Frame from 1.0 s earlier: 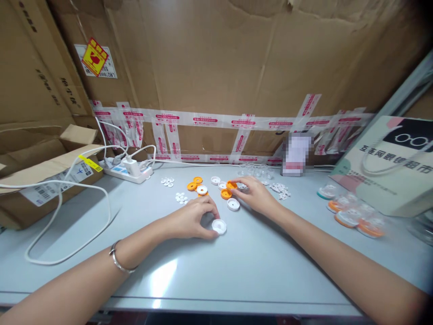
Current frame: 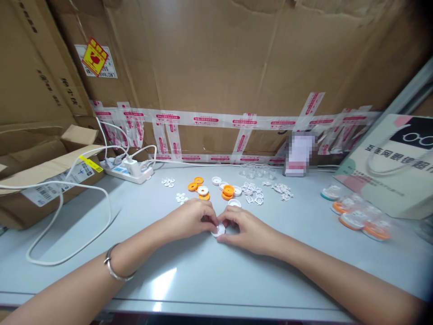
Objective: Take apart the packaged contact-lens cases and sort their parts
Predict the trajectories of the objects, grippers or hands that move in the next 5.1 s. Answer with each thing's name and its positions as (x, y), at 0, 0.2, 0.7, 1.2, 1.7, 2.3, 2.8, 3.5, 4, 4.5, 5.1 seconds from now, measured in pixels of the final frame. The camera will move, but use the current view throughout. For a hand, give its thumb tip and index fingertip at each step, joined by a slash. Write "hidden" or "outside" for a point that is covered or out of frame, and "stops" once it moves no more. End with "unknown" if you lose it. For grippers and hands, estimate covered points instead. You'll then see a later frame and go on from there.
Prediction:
small white plug: hidden hidden hidden hidden hidden hidden hidden (221, 219) (215, 201) (185, 197) hidden
left hand: (218, 230)/(218, 231) (213, 226)/(216, 229) (214, 231)/(211, 231) (173, 195)/(173, 200) (185, 199)/(184, 202) (222, 232)/(217, 223) (223, 235)/(217, 224) (223, 235)/(219, 224) (214, 199)/(211, 204) (188, 195)/(184, 198) (220, 225)/(217, 226)
right hand: (220, 239)/(218, 230) (219, 239)/(217, 230) (220, 238)/(216, 229) (223, 236)/(214, 224) (223, 236)/(214, 223) (224, 230)/(222, 227) (224, 226)/(224, 225) (224, 220)/(224, 221) (223, 203)/(221, 204) (224, 236)/(220, 215) (222, 237)/(220, 226)

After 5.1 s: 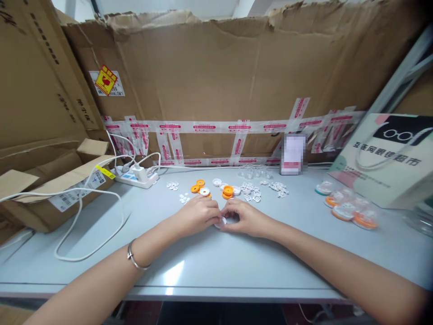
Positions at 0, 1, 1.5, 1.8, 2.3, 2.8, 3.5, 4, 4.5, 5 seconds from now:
white round cap: (221, 222) (224, 220) (223, 208) (216, 189) (207, 198) (211, 199) stops
orange round lid: (332, 202) (332, 202) (332, 202) (332, 202) (332, 202) (332, 202) (332, 202) (313, 201) (232, 220) (225, 218)
clear plastic cup: hidden hidden hidden hidden hidden hidden (337, 195) (317, 194) (234, 210) (229, 211)
small white disc: hidden hidden (219, 221) (219, 221) (219, 221) (197, 203) (174, 185) hidden hidden hidden
left hand: (220, 220)/(218, 220) (219, 220)/(215, 222) (191, 185)/(191, 187) (169, 190)/(170, 192) (163, 200)/(166, 203) (221, 225)/(223, 226) (171, 184)/(174, 184) (179, 181)/(177, 181) (229, 230)/(225, 215) (229, 225)/(225, 219)
right hand: (221, 229)/(220, 221) (222, 228)/(221, 222) (226, 216)/(223, 207) (218, 196)/(217, 189) (207, 206)/(209, 195) (238, 187)/(239, 188) (328, 181)/(333, 185) (305, 195)/(308, 191) (226, 217)/(228, 208) (221, 220)/(229, 211)

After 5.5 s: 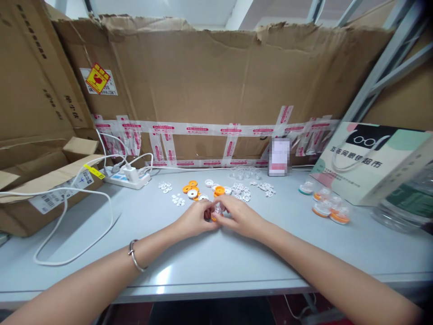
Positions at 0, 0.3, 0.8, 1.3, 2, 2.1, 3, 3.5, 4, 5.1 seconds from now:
clear plastic cup: (219, 209) (234, 186) hidden hidden hidden hidden hidden hidden hidden hidden
white lens holder stem: (218, 210) (217, 211) (217, 211) (216, 211) (216, 212) (216, 212) (220, 192) (214, 194) (216, 200) (218, 202)
left hand: (217, 223)/(214, 220) (219, 224)/(217, 217) (218, 225)/(216, 218) (218, 225)/(217, 216) (221, 229)/(215, 219) (221, 228)/(214, 219) (216, 204)/(214, 185) (212, 198)/(216, 192) (212, 202)/(219, 199) (216, 207)/(222, 199)
right hand: (217, 214)/(214, 208) (233, 193)/(232, 180) (266, 178)/(267, 171) (258, 174)/(261, 165) (217, 216)/(215, 216) (216, 216)/(214, 216) (214, 195)/(222, 198) (214, 198)/(212, 196) (217, 198)/(210, 197) (219, 200)/(217, 204)

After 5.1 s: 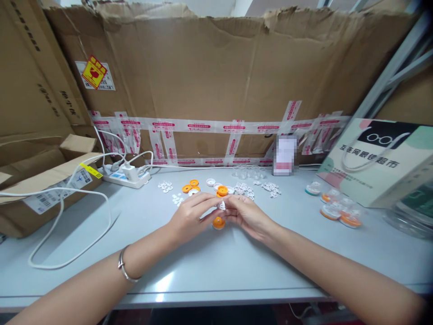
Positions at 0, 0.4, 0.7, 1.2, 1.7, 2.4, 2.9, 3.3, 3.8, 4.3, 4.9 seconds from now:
white lens holder stem: (221, 205) (218, 202) (219, 203) (218, 203) (207, 190) (217, 201) (218, 201) (221, 204) (224, 205) (219, 204) (212, 195)
white lens basket flap: hidden (222, 200) (221, 202) (226, 202) (249, 188) hidden hidden hidden hidden hidden hidden
white lens basket flap: hidden hidden hidden hidden hidden hidden hidden hidden hidden (222, 203) (228, 193)
left hand: (220, 211)/(226, 202) (217, 206)/(220, 200) (218, 208)/(222, 202) (217, 208)/(220, 200) (210, 196)/(210, 190) (216, 201)/(215, 199) (215, 205)/(220, 196) (215, 209)/(222, 202) (218, 211)/(226, 202) (219, 208)/(225, 203) (213, 202)/(216, 196)
right hand: (222, 203)/(220, 206) (219, 203)/(220, 200) (220, 198)/(220, 205) (223, 195)/(226, 202) (248, 187)/(248, 190) (218, 203)/(213, 202) (220, 200)/(214, 199) (221, 203)/(213, 201) (223, 200)/(215, 201) (222, 201)/(217, 201) (227, 192)/(230, 193)

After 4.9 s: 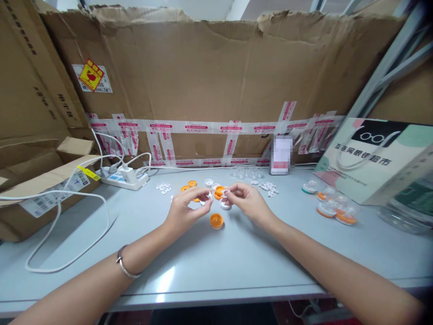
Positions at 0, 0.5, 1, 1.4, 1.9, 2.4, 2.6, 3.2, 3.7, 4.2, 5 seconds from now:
orange round lid: (216, 220) (216, 220) (216, 220) (216, 220) (216, 220) (216, 221) (220, 209) (230, 212) (230, 210) stops
white lens holder stem: (210, 195) (210, 193) (220, 201) (272, 184) hidden hidden hidden hidden hidden hidden hidden
white lens basket flap: (225, 193) (245, 188) hidden hidden hidden hidden hidden hidden hidden hidden hidden
left hand: (211, 201)/(213, 196) (210, 197)/(213, 194) (216, 210)/(223, 201) (213, 207)/(216, 198) (216, 227)/(216, 213) (215, 232)/(214, 221) (214, 231)/(214, 223) (209, 233)/(213, 221) (211, 223)/(211, 223) (207, 229)/(207, 231) (176, 199)/(176, 204)
right hand: (224, 191)/(228, 193) (245, 187)/(246, 189) (214, 205)/(216, 211) (267, 184)/(276, 190) (254, 179)/(263, 185) (216, 233)/(219, 222) (220, 217)/(219, 210) (229, 220)/(234, 209) (212, 237)/(213, 228) (215, 234)/(214, 231) (217, 235)/(216, 232)

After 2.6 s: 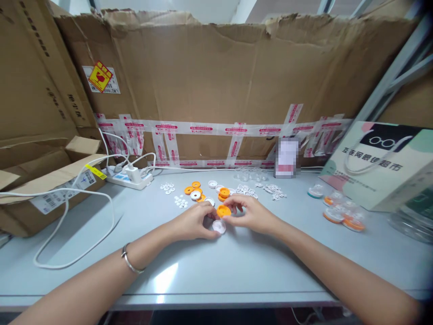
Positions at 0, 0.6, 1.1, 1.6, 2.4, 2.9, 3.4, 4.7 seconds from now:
orange round lid: (224, 211) (233, 214) (233, 211) stops
white round cap: (219, 227) (215, 226) (215, 227) (217, 231) (216, 233) (216, 231) (213, 224) (218, 242)
left hand: (218, 233)/(218, 224) (214, 235)/(217, 223) (215, 225)/(215, 225) (211, 230)/(210, 233) (179, 199)/(180, 205) (220, 241)/(217, 232) (214, 230)/(213, 223) (210, 217)/(207, 213)
right hand: (225, 219)/(223, 212) (233, 222)/(238, 212) (216, 239)/(217, 230) (219, 236)/(218, 233) (222, 238)/(220, 234) (220, 234)/(219, 231) (221, 226)/(220, 226) (205, 217)/(208, 211)

